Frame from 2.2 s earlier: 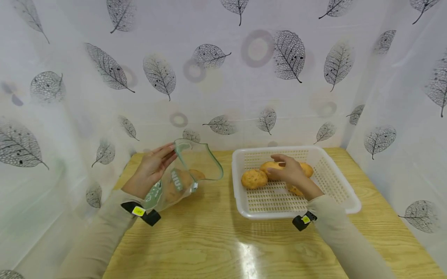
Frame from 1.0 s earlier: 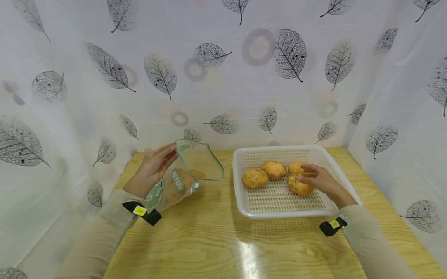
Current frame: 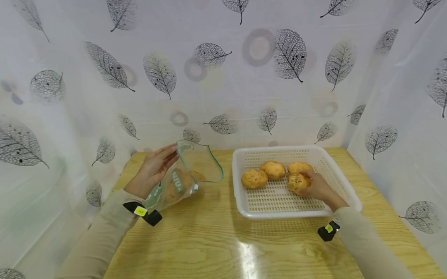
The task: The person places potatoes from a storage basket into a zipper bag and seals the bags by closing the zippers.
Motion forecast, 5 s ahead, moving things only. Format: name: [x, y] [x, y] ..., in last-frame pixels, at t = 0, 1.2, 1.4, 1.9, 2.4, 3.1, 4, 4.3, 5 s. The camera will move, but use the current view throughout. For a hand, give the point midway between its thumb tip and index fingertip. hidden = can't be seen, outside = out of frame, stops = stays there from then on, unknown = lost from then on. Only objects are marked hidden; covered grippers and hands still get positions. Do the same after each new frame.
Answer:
potato with dark spots: [300, 184] [296, 183] [292, 179] [274, 169] [247, 162] [217, 164] [208, 162] [205, 168] [206, 176]
right hand: [299, 183] [297, 181] [294, 177] [278, 168] [252, 161] [221, 163] [211, 162] [209, 166] [218, 167]

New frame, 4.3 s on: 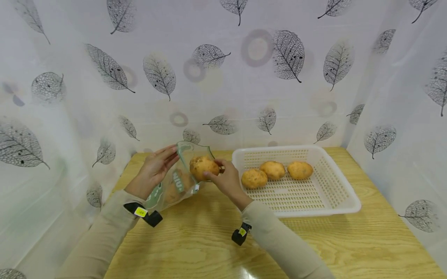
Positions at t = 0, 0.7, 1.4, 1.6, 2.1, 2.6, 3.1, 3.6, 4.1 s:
right hand: [208, 166] [217, 167] [243, 162] [247, 165] [253, 168] [250, 175] [250, 178] [253, 179] [256, 179]

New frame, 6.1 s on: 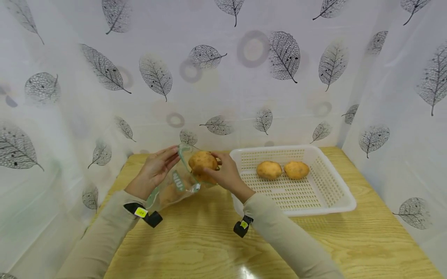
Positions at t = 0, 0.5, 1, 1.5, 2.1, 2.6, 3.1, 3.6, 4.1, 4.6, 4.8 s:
clear zipper bag with green trim: [180, 179] [180, 180] [180, 179] [180, 179] [179, 178] [176, 176] [175, 170] [167, 168] [179, 175] [186, 180] [186, 180]
potato with dark spots: [206, 178] [206, 178] [206, 178] [206, 178] [206, 178] [198, 179] [187, 172] [180, 179] [189, 181] hidden hidden
yellow potato: [203, 162] [203, 161] [200, 162] [196, 162] [186, 162] [180, 168] [177, 166] hidden hidden hidden hidden
left hand: [176, 148] [176, 148] [177, 149] [176, 148] [173, 147] [166, 142] [149, 135] [138, 127] [164, 140] [178, 146] [179, 147]
right hand: [207, 160] [211, 157] [209, 161] [206, 165] [214, 167] [214, 178] [207, 164] [203, 158] [219, 166] [228, 172] [235, 169]

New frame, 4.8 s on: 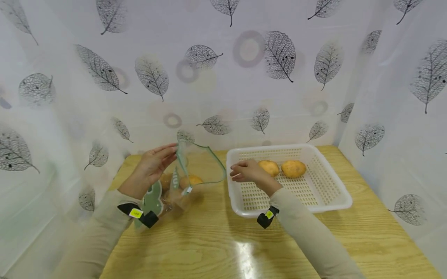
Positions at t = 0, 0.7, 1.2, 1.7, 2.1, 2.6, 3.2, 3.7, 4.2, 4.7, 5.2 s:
yellow potato: [268, 168] [268, 168] [268, 168] [265, 170] [265, 170] [265, 169] [255, 158] [234, 155] [217, 161] [213, 168] [212, 172]
right hand: [232, 168] [258, 146] [263, 154] [263, 163] [261, 168] [263, 167] [257, 155] [236, 151] [219, 159] [214, 167] [212, 171]

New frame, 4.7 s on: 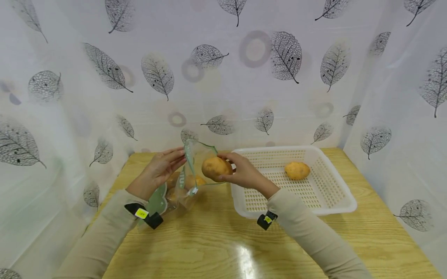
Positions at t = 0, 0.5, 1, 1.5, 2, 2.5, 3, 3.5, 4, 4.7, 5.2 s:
yellow potato: [217, 168] [216, 172] [211, 179] stops
yellow potato: [297, 170] [297, 170] [297, 170] [297, 170] [297, 170] [297, 170] [294, 171] [293, 170] [293, 170] [276, 158] [253, 156]
right hand: [217, 167] [216, 171] [225, 164] [242, 155] [266, 149] [287, 154] [291, 163] [294, 169] [295, 168] [278, 156] [255, 154]

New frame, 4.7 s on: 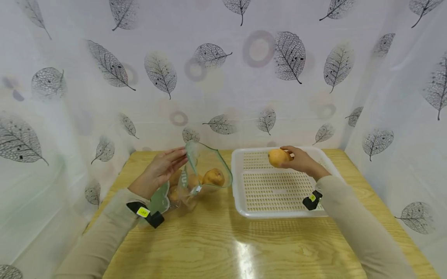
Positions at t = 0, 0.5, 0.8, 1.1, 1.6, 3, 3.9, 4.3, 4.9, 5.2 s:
yellow potato: [279, 158] [257, 156] [244, 158] [237, 160] [223, 167] [209, 177] [204, 180] [193, 185] stops
left hand: [184, 150] [185, 151] [185, 150] [185, 151] [186, 151] [187, 151] [189, 151] [187, 150] [192, 153] [195, 156]
right hand: [280, 156] [258, 154] [245, 157] [238, 161] [225, 166] [208, 176] [207, 177] [213, 177] [211, 205] [203, 207]

